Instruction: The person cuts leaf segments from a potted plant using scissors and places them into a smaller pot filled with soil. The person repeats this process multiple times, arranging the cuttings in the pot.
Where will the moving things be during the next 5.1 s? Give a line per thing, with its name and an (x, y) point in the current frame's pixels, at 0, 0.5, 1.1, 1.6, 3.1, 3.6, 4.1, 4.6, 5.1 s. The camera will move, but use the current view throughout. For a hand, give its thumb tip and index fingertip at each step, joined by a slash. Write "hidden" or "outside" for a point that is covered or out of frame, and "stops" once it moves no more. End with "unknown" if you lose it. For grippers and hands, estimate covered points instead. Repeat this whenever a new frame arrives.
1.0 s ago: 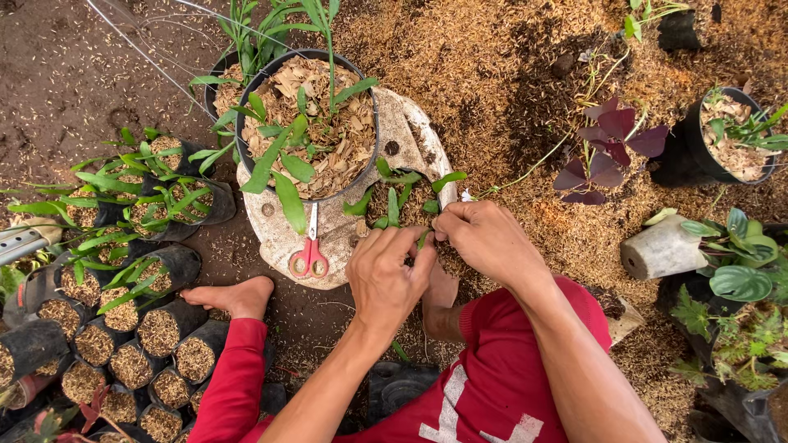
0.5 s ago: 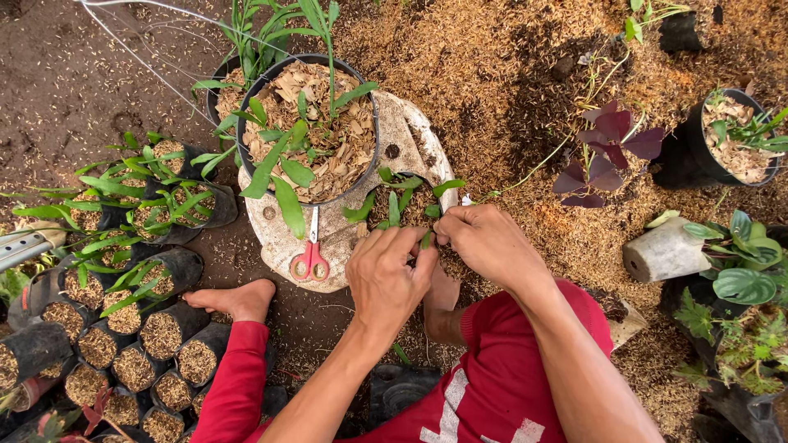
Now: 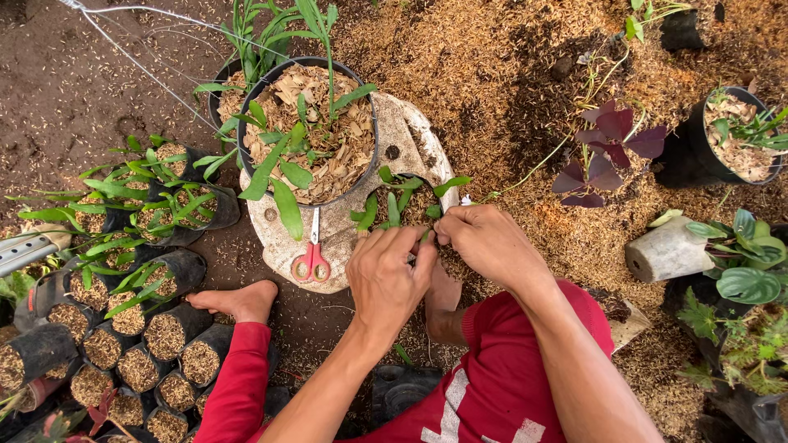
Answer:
small black polybag with leaf cuttings: (404, 218) (404, 215) (399, 206) (405, 197) (186, 238) stops
large black pot with long-leaved plant: (308, 133) (308, 133) (308, 133) (308, 133) (308, 133) (308, 133) (308, 133) (308, 114) (317, 108)
left hand: (425, 240)/(421, 232) (415, 261)/(411, 207) (372, 258)/(364, 245) (373, 213)/(382, 224) (175, 250)/(146, 274) (168, 251)/(176, 259) (237, 269)/(237, 261) (266, 149)/(272, 143) (270, 103)/(262, 129)
right hand: (448, 224)/(445, 238) (442, 224)/(443, 235) (436, 219)/(441, 225) (442, 208)/(438, 221) (407, 259)/(415, 250) (412, 260)/(414, 251) (381, 286)/(380, 292) (402, 230)/(398, 235) (430, 123)/(419, 125)

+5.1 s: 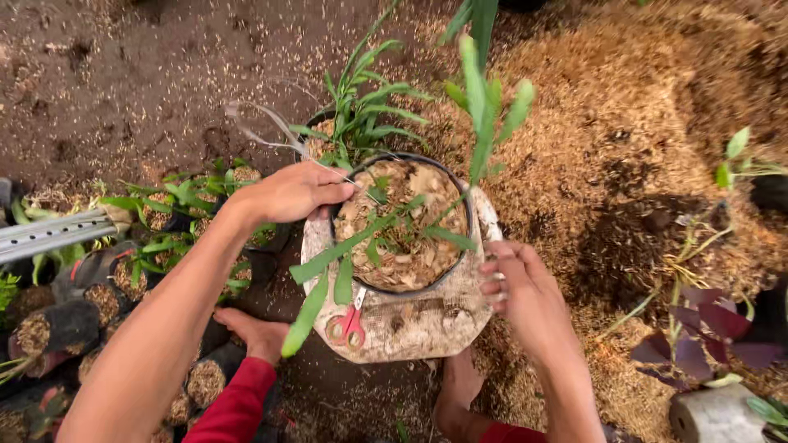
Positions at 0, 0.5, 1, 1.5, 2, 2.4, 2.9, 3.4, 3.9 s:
large black pot with long-leaved plant: (401, 224) (412, 234) (413, 243) stops
small black polybag of soil: (211, 379) (211, 379) (211, 379) (211, 383) (178, 397) (218, 365) (419, 331) stops
left hand: (353, 191)/(338, 208) (306, 229)/(313, 227) (171, 372)/(182, 366) (197, 369)/(191, 363) (145, 390)/(150, 375) (162, 384)/(177, 381) (379, 341)/(375, 348) (343, 348)/(331, 333) (347, 343)/(328, 320)
right hand: (501, 258)/(487, 248) (498, 230)/(490, 203) (505, 218)/(496, 214) (517, 234)/(517, 235) (538, 230)/(520, 204) (554, 237)/(550, 194) (561, 238)/(548, 223) (560, 249)/(548, 214) (531, 249)/(575, 216)

